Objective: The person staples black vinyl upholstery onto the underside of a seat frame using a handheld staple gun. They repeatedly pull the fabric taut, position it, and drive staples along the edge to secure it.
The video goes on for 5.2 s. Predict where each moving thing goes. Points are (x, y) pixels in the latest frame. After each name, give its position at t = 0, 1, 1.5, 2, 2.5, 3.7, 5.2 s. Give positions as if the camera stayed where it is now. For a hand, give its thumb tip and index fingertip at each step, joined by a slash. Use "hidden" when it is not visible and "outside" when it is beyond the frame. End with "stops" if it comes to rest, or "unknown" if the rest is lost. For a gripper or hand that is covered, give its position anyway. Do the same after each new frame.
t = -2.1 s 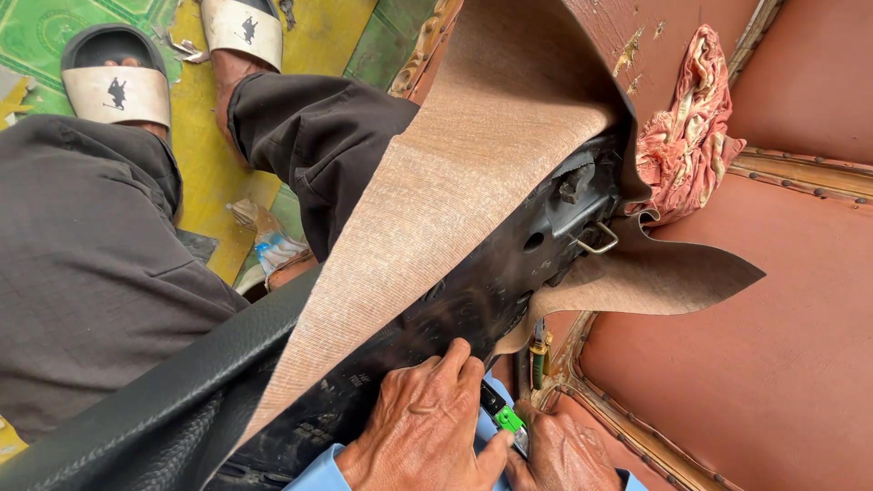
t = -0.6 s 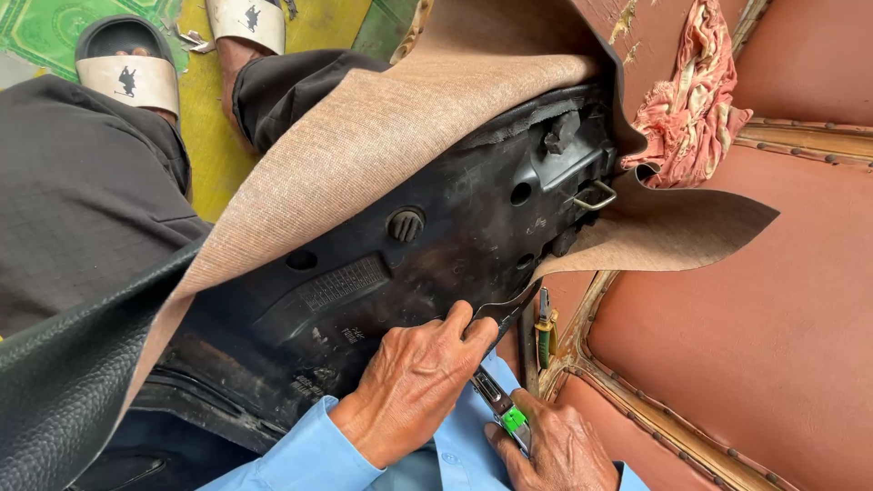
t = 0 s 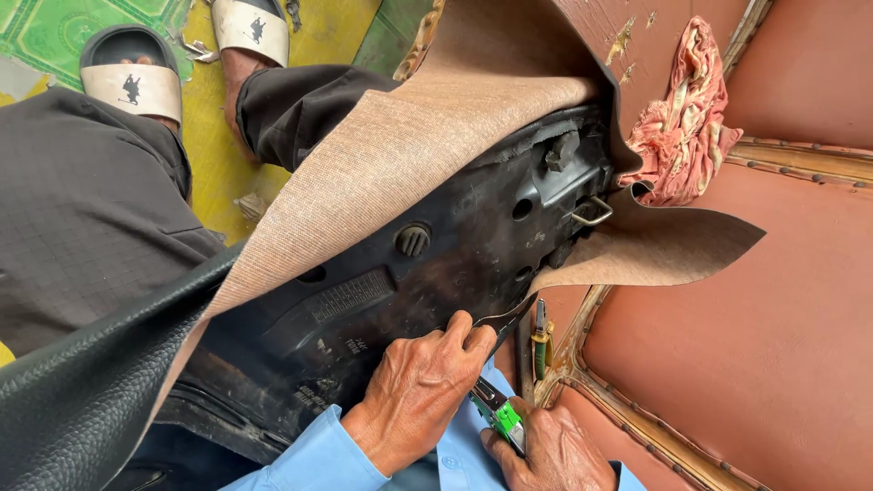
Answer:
motorcycle seat with black vinyl cover: (330, 327) (337, 329) (344, 337) (337, 340) (336, 329) (351, 314) (324, 313)
green and chrome staple gun: (505, 416) (512, 421) (511, 416) (503, 407) (510, 416) (507, 400) (535, 377)
left hand: (459, 370)/(469, 349) (458, 376)/(469, 368) (453, 385)/(464, 371) (492, 402)/(468, 375) (497, 410)/(469, 353) (456, 370)/(468, 343) (480, 377)/(478, 354)
right hand: (489, 444)/(518, 400) (507, 451)/(518, 405) (503, 449)/(520, 398) (495, 434)/(512, 397) (496, 444)/(503, 390) (505, 421)/(517, 382) (521, 385)/(543, 380)

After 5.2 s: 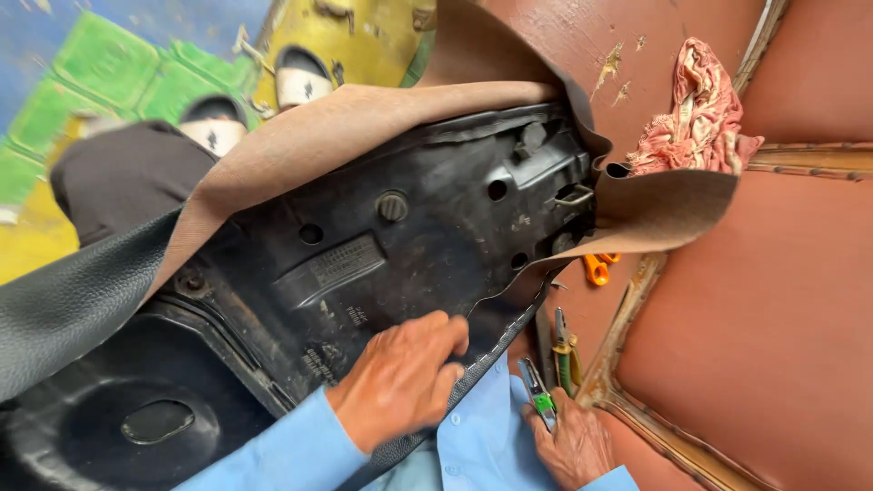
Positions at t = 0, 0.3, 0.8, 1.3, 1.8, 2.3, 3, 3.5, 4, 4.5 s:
motorcycle seat with black vinyl cover: (311, 297) (273, 287) (281, 293) (312, 362) outside outside (291, 334) (291, 327) (304, 330) (319, 328)
green and chrome staple gun: (542, 401) (527, 402) (530, 421) (533, 440) (533, 440) (533, 440) (533, 440) (533, 440) hidden hidden
left hand: (460, 370)/(458, 345) (421, 440)/(429, 380) (402, 417)/(404, 400) (408, 451)/(421, 432) outside/(451, 398) (465, 484)/(454, 392) (431, 472)/(435, 429) (436, 433)/(422, 404) (454, 430)/(454, 406) (439, 403)/(440, 395)
right hand: (530, 413)/(556, 411) (511, 427)/(536, 387) (492, 385)/(502, 382) (507, 441)/(525, 433) (644, 456)/(714, 437) (631, 341)/(637, 310) (521, 337)/(539, 311) (496, 406)/(495, 401) (479, 436)/(481, 434) (472, 426)/(464, 422)

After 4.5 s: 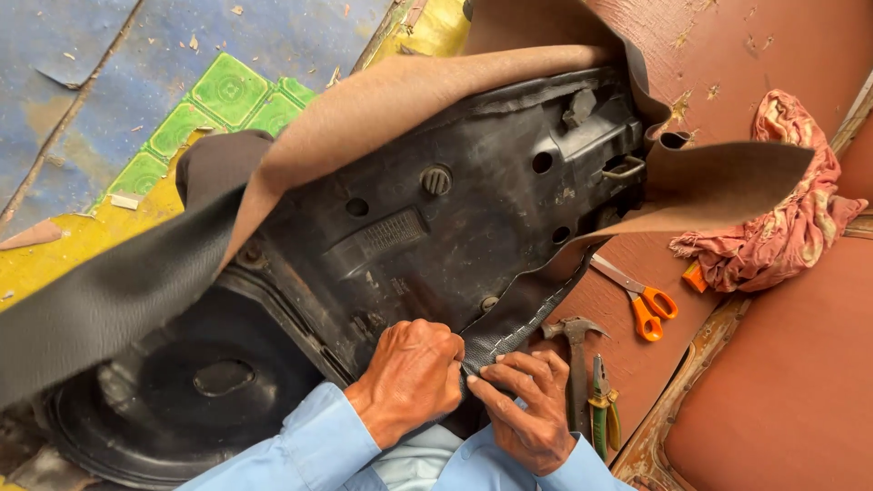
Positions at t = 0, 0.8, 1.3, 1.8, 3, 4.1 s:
motorcycle seat with black vinyl cover: (352, 273) (345, 270) (356, 272) (367, 280) (392, 300) (365, 261)
green and chrome staple gun: hidden (545, 443) (570, 448) (518, 430) (524, 436) (572, 419)
left hand: (450, 364)/(452, 359) (447, 356)/(452, 353) (448, 358)/(450, 355) (455, 360)/(446, 366) (489, 378)/(454, 312) (457, 379)/(477, 358)
right hand: (479, 393)/(470, 381) (538, 468)/(553, 441) (554, 462)/(565, 435) (505, 455)/(527, 440) (506, 445)/(536, 386) (555, 429)/(571, 427)

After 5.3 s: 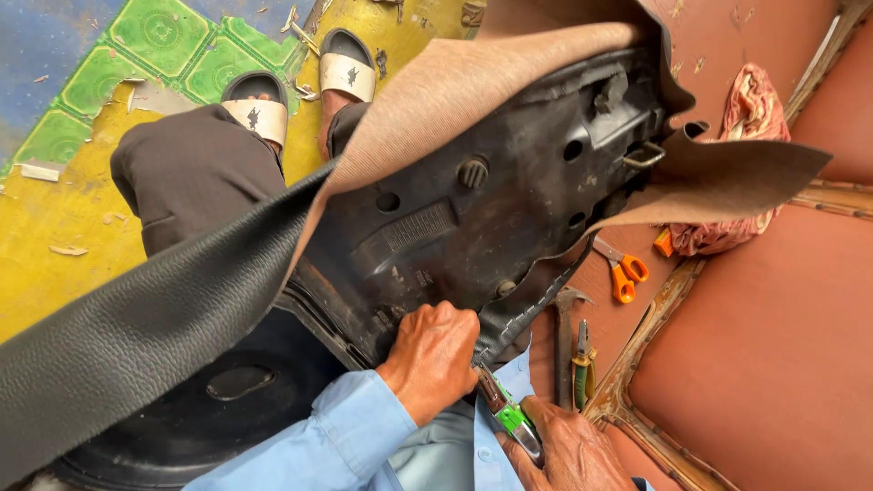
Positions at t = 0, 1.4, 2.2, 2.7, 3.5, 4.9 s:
motorcycle seat with black vinyl cover: (375, 266) (390, 280) (388, 251) (405, 266) (418, 276) (413, 269)
green and chrome staple gun: (510, 416) (501, 396) (539, 403) (533, 394) (531, 389) (552, 381)
left hand: (470, 365)/(457, 345) (481, 357)/(459, 341) (484, 344)/(460, 322) (479, 336)/(468, 331) (507, 348)/(474, 339) (499, 327)/(492, 308)
right hand: (503, 439)/(520, 418) (494, 414)/(505, 385) (521, 422)/(535, 400) (526, 421)/(538, 395) (528, 415)/(554, 384) (545, 407)/(556, 388)

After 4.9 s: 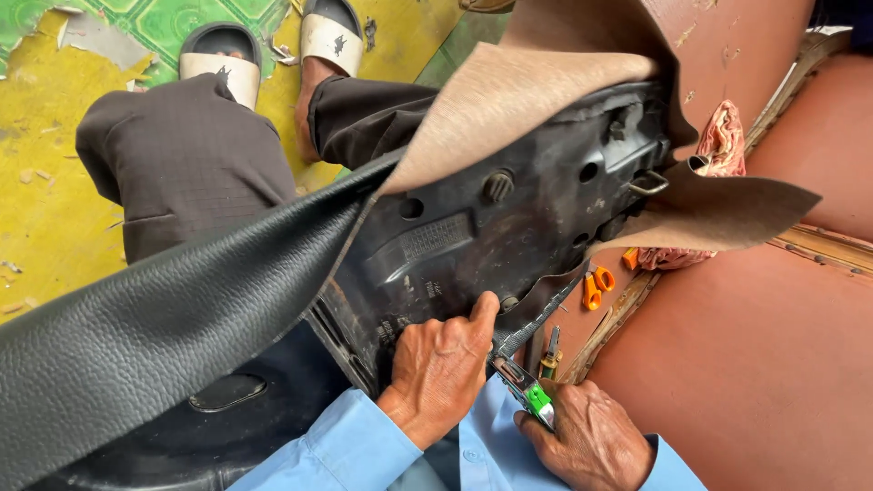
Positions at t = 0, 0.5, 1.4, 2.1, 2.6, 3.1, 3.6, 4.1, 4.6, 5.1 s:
motorcycle seat with black vinyl cover: (398, 273) (415, 283) (420, 284) (380, 256) (371, 252) (355, 268) (379, 276) (385, 272) (367, 261) (369, 256)
green and chrome staple gun: (535, 397) (525, 388) (535, 398) (523, 403) (551, 440) hidden hidden hidden hidden hidden
left hand: (484, 339)/(480, 319) (475, 347)/(480, 322) (535, 381)/(491, 299) (482, 392)/(487, 374) (470, 414)/(486, 363) (425, 417)/(440, 386) (459, 440)/(470, 387) (474, 396)/(463, 372) (465, 381)/(458, 367) (459, 410)/(462, 392)
right hand: (524, 421)/(533, 401) (520, 416)/(547, 414) (519, 413)/(519, 384) (510, 413)/(536, 398) (587, 372)/(597, 355) (511, 397)/(529, 382) (514, 400)/(527, 393) (496, 409)/(507, 402) (486, 395)/(486, 389) (483, 395)/(488, 386)

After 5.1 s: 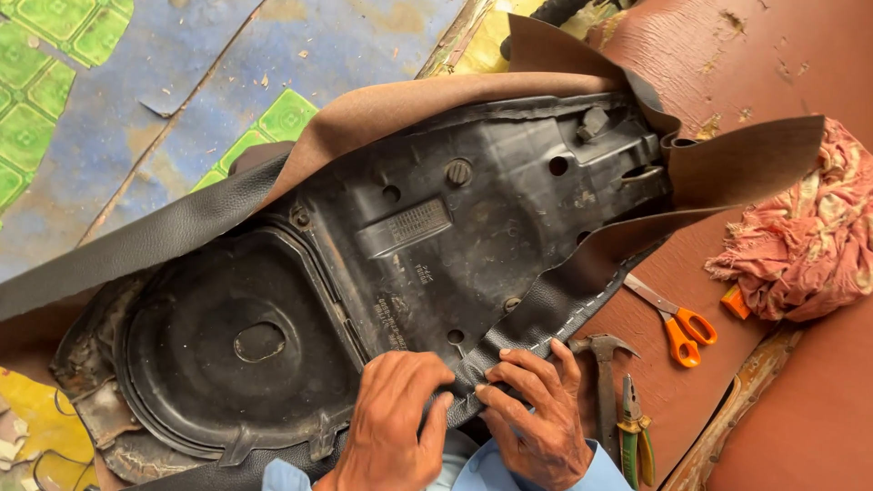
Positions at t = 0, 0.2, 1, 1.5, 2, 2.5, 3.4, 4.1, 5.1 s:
motorcycle seat with black vinyl cover: (371, 259) (369, 259) (361, 272) (293, 323) (229, 449) outside (210, 382) (193, 454) (210, 478)
left hand: (443, 406)/(442, 383) (450, 442)/(437, 412) outside/(239, 458) outside outside/(18, 423) outside outside outside outside/(17, 438)
right hand: (484, 412)/(479, 393) (482, 410)/(476, 395) (475, 406)/(437, 370) (457, 360)/(454, 320) (394, 459)/(406, 352) (394, 397)/(288, 336) (290, 273)/(194, 180) (200, 404)/(65, 337) (113, 412)/(154, 368)

